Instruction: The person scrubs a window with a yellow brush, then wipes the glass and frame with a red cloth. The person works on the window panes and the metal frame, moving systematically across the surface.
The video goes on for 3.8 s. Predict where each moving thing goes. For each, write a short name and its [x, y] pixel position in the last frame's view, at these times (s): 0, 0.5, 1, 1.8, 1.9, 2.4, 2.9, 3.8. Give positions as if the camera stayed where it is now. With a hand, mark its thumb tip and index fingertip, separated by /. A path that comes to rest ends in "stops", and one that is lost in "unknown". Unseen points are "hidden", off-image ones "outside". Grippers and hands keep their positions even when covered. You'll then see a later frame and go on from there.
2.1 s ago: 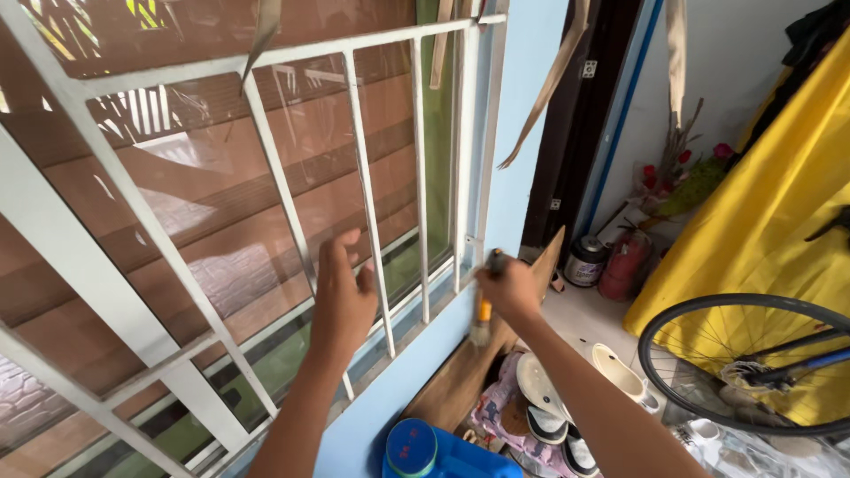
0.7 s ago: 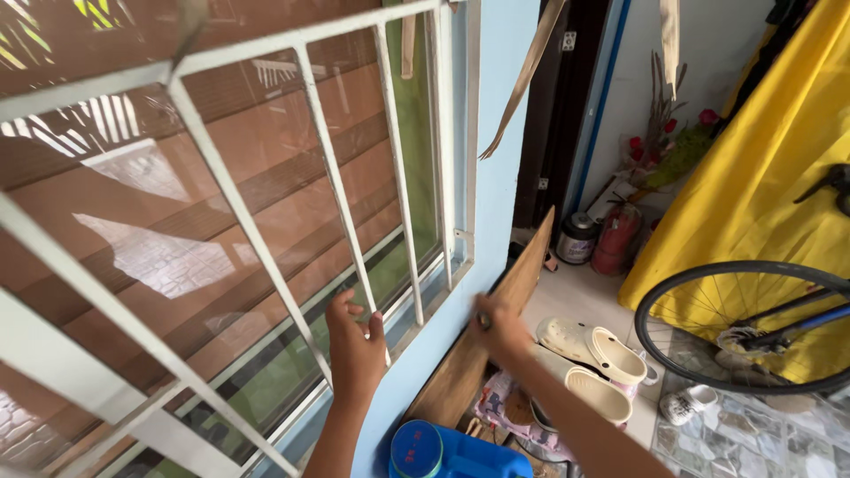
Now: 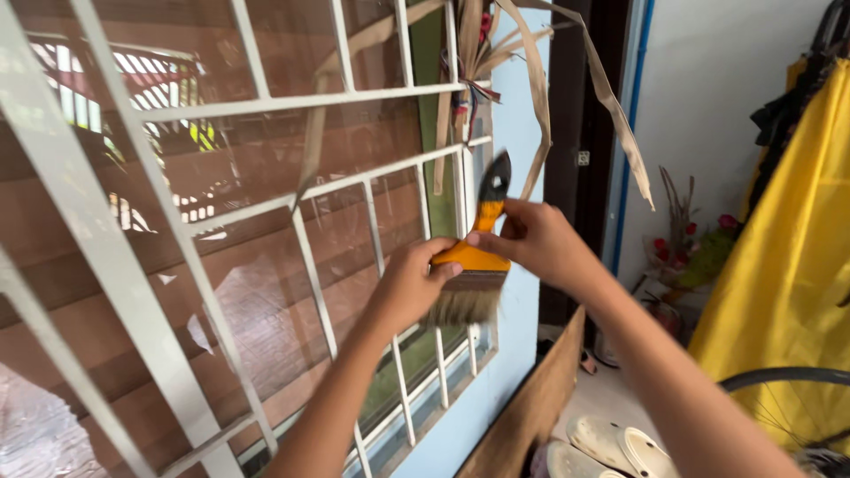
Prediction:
yellow paintbrush with black handle tip: [475, 252] [460, 93] outside outside outside [86, 397] outside outside
left hand: [463, 264]/[461, 243] [302, 96]/[292, 66] outside outside [59, 14]/outside outside outside outside
right hand: [472, 240]/[492, 236] [432, 51]/[442, 44] outside outside outside [129, 373]/[126, 325] outside outside

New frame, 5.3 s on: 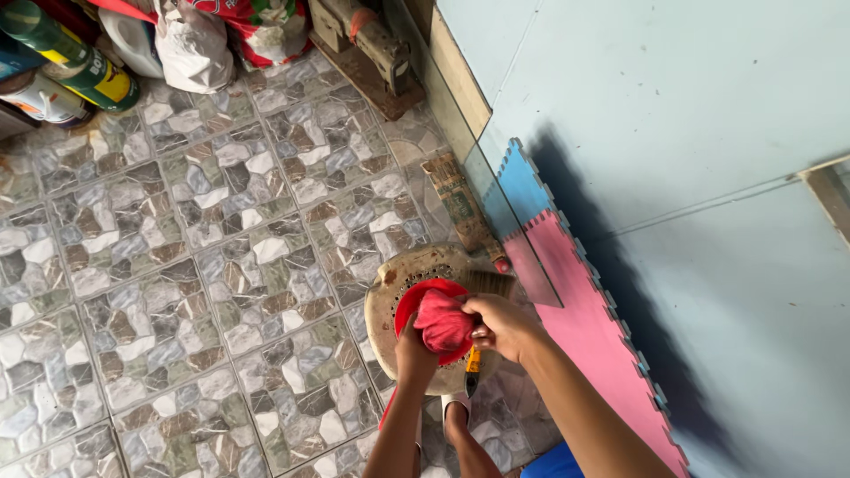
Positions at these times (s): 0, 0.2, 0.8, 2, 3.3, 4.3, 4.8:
red cloth: [442, 320] [441, 323] [441, 331] [437, 351] [457, 347] hidden hidden
left hand: [443, 334]/[416, 306] [433, 348]/[415, 314] [435, 305]/[433, 302] [449, 317]/[440, 318] [467, 298]/[476, 293] [429, 283]/[433, 293] [418, 284]/[428, 289]
right hand: [464, 309]/[463, 309] [461, 301]/[455, 313] [453, 305]/[441, 311] [421, 356]/[426, 352] [436, 350]/[437, 344] [419, 333]/[425, 320] [429, 332]/[439, 321]

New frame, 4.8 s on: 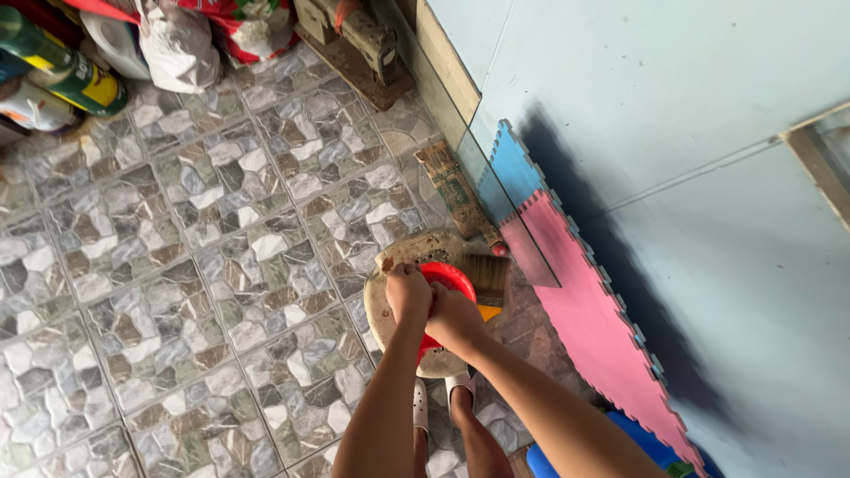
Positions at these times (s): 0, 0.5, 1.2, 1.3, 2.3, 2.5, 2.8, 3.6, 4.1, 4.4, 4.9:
red cloth: hidden [420, 324] [613, 314] [748, 356] hidden hidden hidden hidden hidden hidden hidden
left hand: [407, 263]/[417, 268] [394, 277]/[410, 290] [557, 272]/[544, 251] [664, 303]/[669, 232] unknown
right hand: [417, 309]/[427, 298] [405, 354]/[425, 320] [693, 349]/[661, 303] outside/[830, 323] unknown

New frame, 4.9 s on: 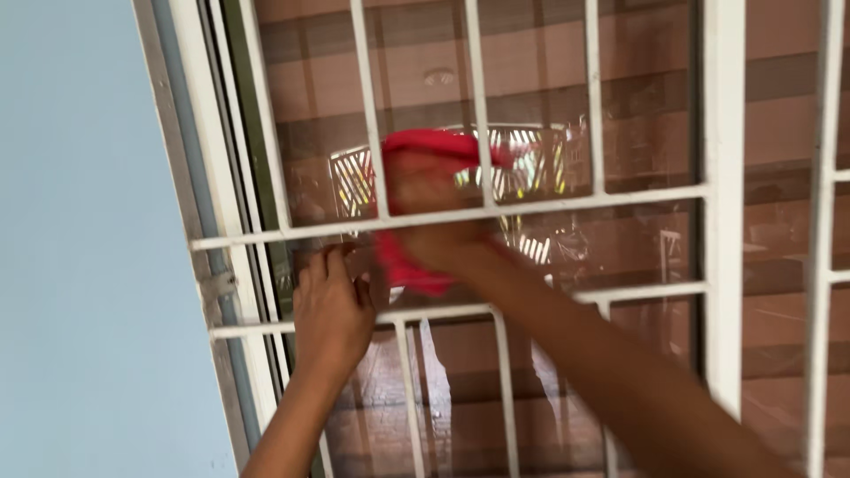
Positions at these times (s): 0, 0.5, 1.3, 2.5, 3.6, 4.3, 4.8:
red cloth: [432, 199] [507, 208] [483, 223] [519, 277] [590, 14] outside outside
left hand: [361, 278]/[345, 249] [357, 266]/[353, 237] [412, 258]/[394, 236] [473, 238]/[473, 221] [469, 58]/[466, 16] [449, 5]/outside [444, 24]/outside
right hand: [402, 219]/[408, 182] [474, 222]/[479, 170] [458, 250]/[446, 198] [535, 285]/[509, 254] [543, 12]/outside outside [491, 4]/outside

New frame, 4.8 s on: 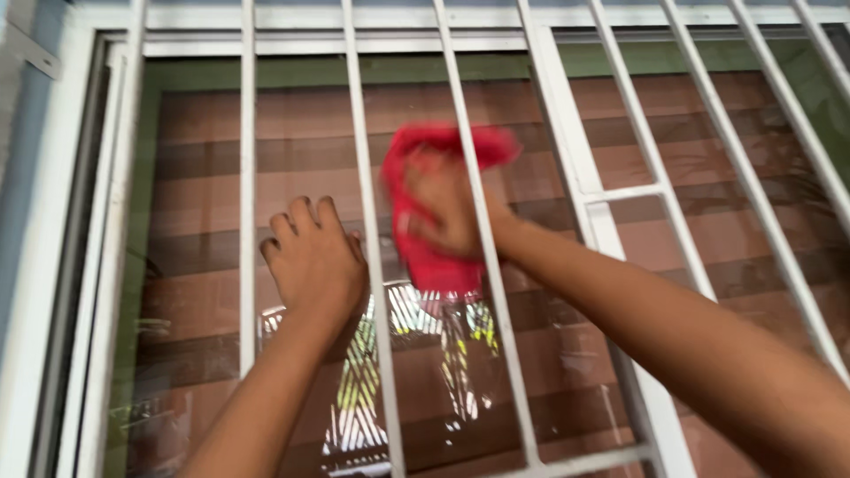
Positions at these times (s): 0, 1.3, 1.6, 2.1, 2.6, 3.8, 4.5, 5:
red cloth: [438, 199] [543, 261] [482, 304] [434, 93] [395, 345] [522, 398] [329, 317] [279, 196]
left hand: [354, 237]/[324, 210] [372, 281]/[378, 230] [322, 226]/[340, 183] [257, 222]/[240, 190] [261, 278]/[269, 215] [260, 369]/[272, 286] [178, 311]/[189, 256] [13, 323]/[23, 277]
right hand: [406, 222]/[404, 183] [494, 268]/[496, 216] [429, 319]/[429, 265] [380, 111]/[398, 97] [413, 407]/[357, 389] [489, 367]/[473, 332] [299, 323]/[270, 267] [205, 195]/[215, 151]

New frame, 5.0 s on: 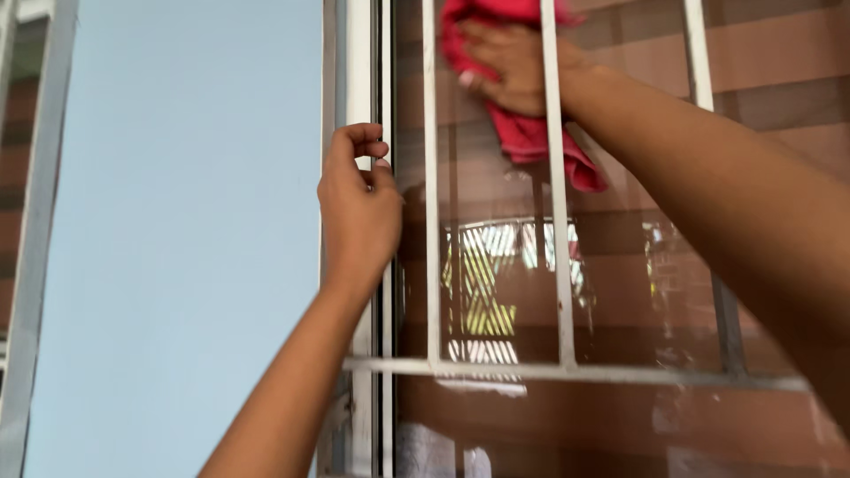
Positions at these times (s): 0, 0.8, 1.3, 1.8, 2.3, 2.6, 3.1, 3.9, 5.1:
red cloth: [515, 80] [554, 219] [759, 207] outside [736, 422] outside outside outside outside
left hand: [377, 171]/[379, 138] [378, 257]/[385, 223] [480, 359]/[488, 315] outside outside outside outside outside outside
right hand: [458, 81]/[458, 39] [535, 278]/[488, 239] [760, 267]/[711, 234] outside [698, 432]/[689, 416] outside outside outside outside

